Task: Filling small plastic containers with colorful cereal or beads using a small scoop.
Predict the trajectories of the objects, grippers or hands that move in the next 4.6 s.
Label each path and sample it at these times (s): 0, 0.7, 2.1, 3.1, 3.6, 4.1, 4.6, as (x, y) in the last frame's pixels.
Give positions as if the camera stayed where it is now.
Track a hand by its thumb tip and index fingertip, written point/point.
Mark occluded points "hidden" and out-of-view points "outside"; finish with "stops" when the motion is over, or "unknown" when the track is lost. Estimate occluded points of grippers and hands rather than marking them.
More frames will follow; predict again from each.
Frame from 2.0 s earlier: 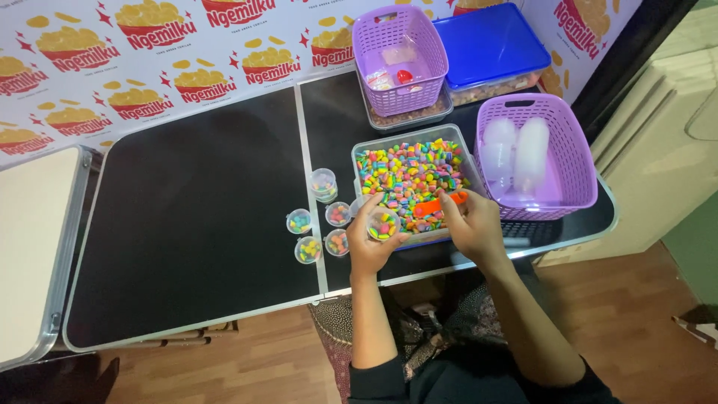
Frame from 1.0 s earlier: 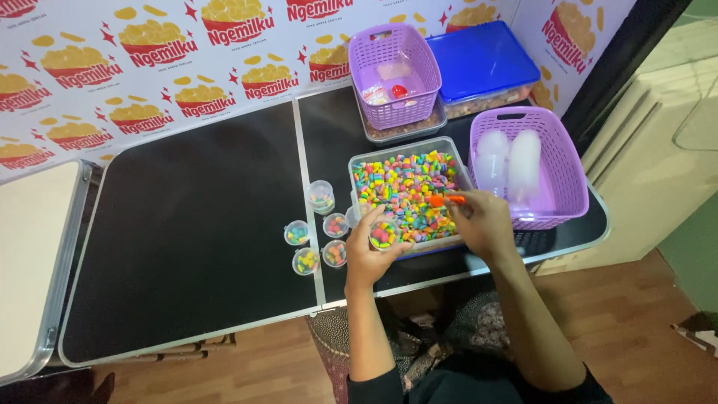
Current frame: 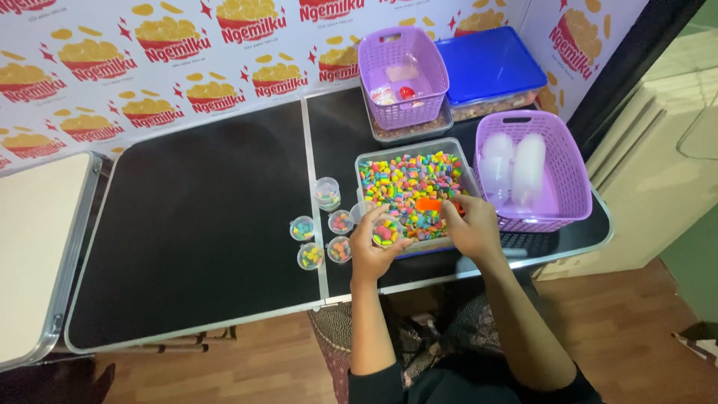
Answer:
orange plastic scoop: (436, 205) (420, 215) (404, 230) (401, 238) (450, 215) (451, 219) (452, 223)
small clear lidded cup: (386, 232) (383, 232) (384, 233) (386, 234) (386, 235) (413, 254) (430, 240)
left hand: (413, 239)/(385, 204) (411, 237)/(385, 206) (407, 233)/(383, 204) (408, 235)/(386, 204) (415, 244)/(388, 207) (433, 286)/(382, 214) (435, 257)/(428, 226)
right hand: (440, 202)/(442, 216) (425, 219)/(425, 226) (405, 229)/(416, 245) (405, 239)/(420, 259) (445, 219)/(470, 227) (446, 222)/(419, 204) (431, 253)/(435, 233)

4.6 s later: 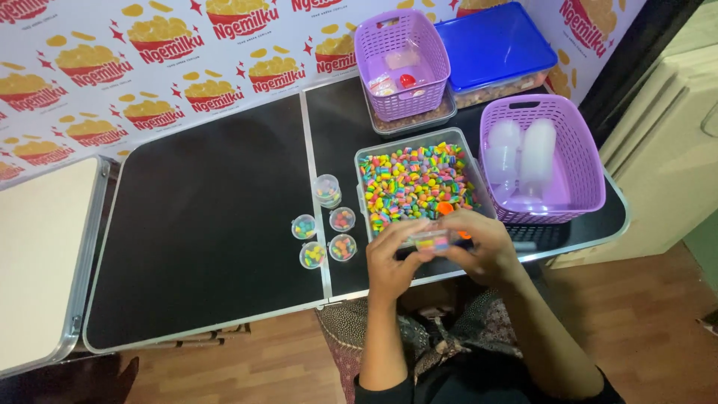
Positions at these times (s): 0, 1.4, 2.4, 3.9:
small clear lidded cup: (430, 239) (331, 218) (343, 215) (339, 216)
left hand: (435, 257)/(428, 224) (339, 222)/(332, 206) (357, 228)/(340, 209) (430, 249)/(413, 204)
right hand: (433, 251)/(436, 230) (472, 209)/(472, 196) (547, 187)/(556, 175) (449, 230)/(456, 214)

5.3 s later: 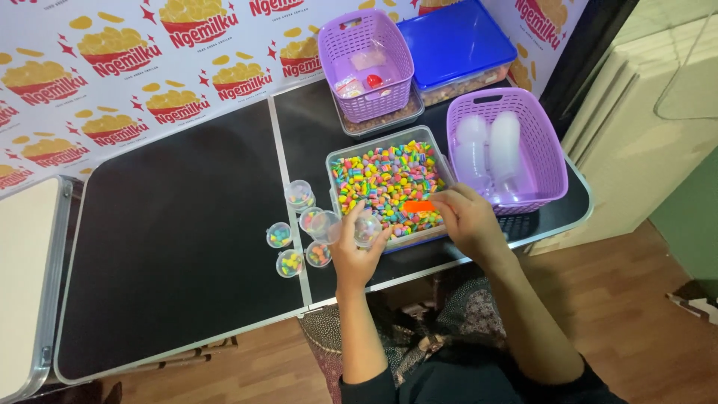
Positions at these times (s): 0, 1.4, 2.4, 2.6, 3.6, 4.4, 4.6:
orange plastic scoop: (422, 206) (419, 222) (429, 214) (421, 216) (413, 218) (420, 221) (419, 221)
small clear lidded cup: (366, 230) (378, 242) (367, 234) (367, 234) (371, 234) (359, 232) (361, 230)
left hand: (391, 229)/(363, 203) (403, 243)/(380, 208) (391, 232)/(362, 204) (392, 231)/(363, 202) (393, 234)/(365, 201) (385, 228)/(351, 200) (386, 227)/(351, 201)
right hand: (435, 203)/(430, 200) (424, 212)/(418, 209) (429, 212)/(430, 208) (424, 216)/(424, 214) (422, 207)/(417, 208) (418, 215)/(418, 213) (422, 212)/(426, 206)

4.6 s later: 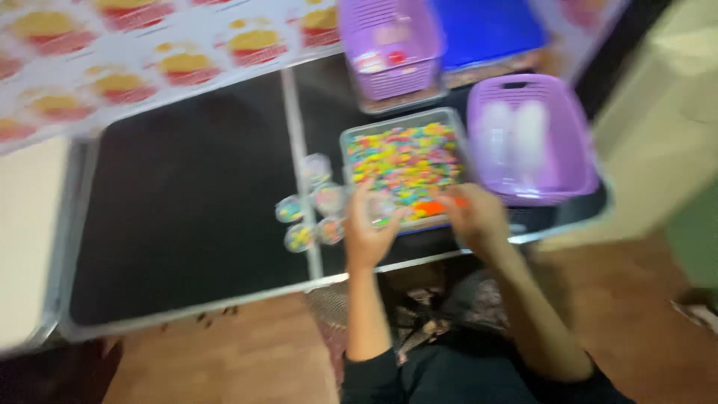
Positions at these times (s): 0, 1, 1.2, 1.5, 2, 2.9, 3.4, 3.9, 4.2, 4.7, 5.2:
orange plastic scoop: (435, 206) (440, 207) (437, 210) (435, 208) (435, 202) (432, 204) (429, 201) (437, 187) (403, 195) (392, 197) (393, 201)
right hand: (441, 198)/(446, 192) (441, 195)/(447, 195) (438, 201)/(439, 200) (438, 198)/(439, 198) (440, 186)/(443, 192) (433, 206)/(434, 205) (425, 190)/(424, 199) (434, 177)/(432, 181) (401, 192)/(400, 192) (391, 198)/(394, 201) (392, 202)/(392, 202)

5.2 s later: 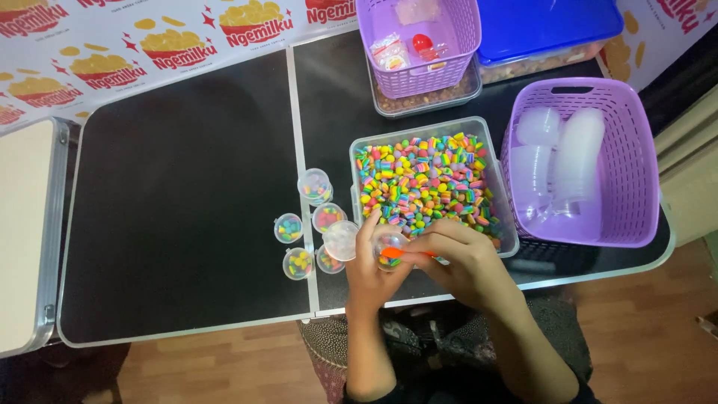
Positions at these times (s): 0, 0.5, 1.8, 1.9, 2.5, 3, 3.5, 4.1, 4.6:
orange plastic scoop: (406, 252) (475, 234) (459, 227) (451, 229) (417, 248) (413, 252) (424, 252) (412, 252) (415, 250)
left hand: (416, 248)/(377, 211) (414, 250)/(375, 214) (417, 249)/(391, 218) (417, 251)/(392, 217) (421, 256)/(399, 215) stops
right hand: (405, 253)/(405, 254) (472, 233)/(475, 230) (451, 221)/(452, 221) (444, 221)/(446, 219) (428, 249)/(429, 257) (422, 258)/(424, 258) (435, 260)/(433, 260) (414, 254)/(408, 252) (408, 250)/(400, 246)

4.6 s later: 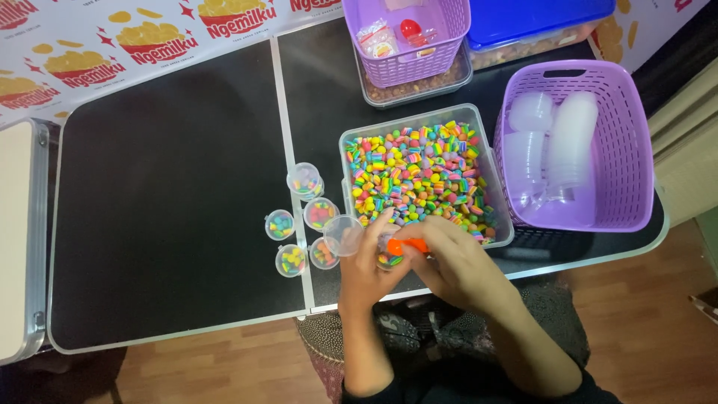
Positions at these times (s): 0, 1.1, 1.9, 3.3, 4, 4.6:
orange plastic scoop: (407, 246) (464, 205) (446, 223) (450, 211) (395, 252) (398, 243)
left hand: (412, 250)/(394, 210) (415, 249)/(391, 215) (412, 248)/(391, 216) (412, 247)/(391, 214) (406, 249)/(373, 204) (407, 248)/(376, 205)
right hand: (401, 246)/(392, 242) (458, 210)/(463, 200) (455, 228)/(455, 224) (451, 201)/(454, 211) (381, 246)/(398, 254) (386, 231)/(388, 222)

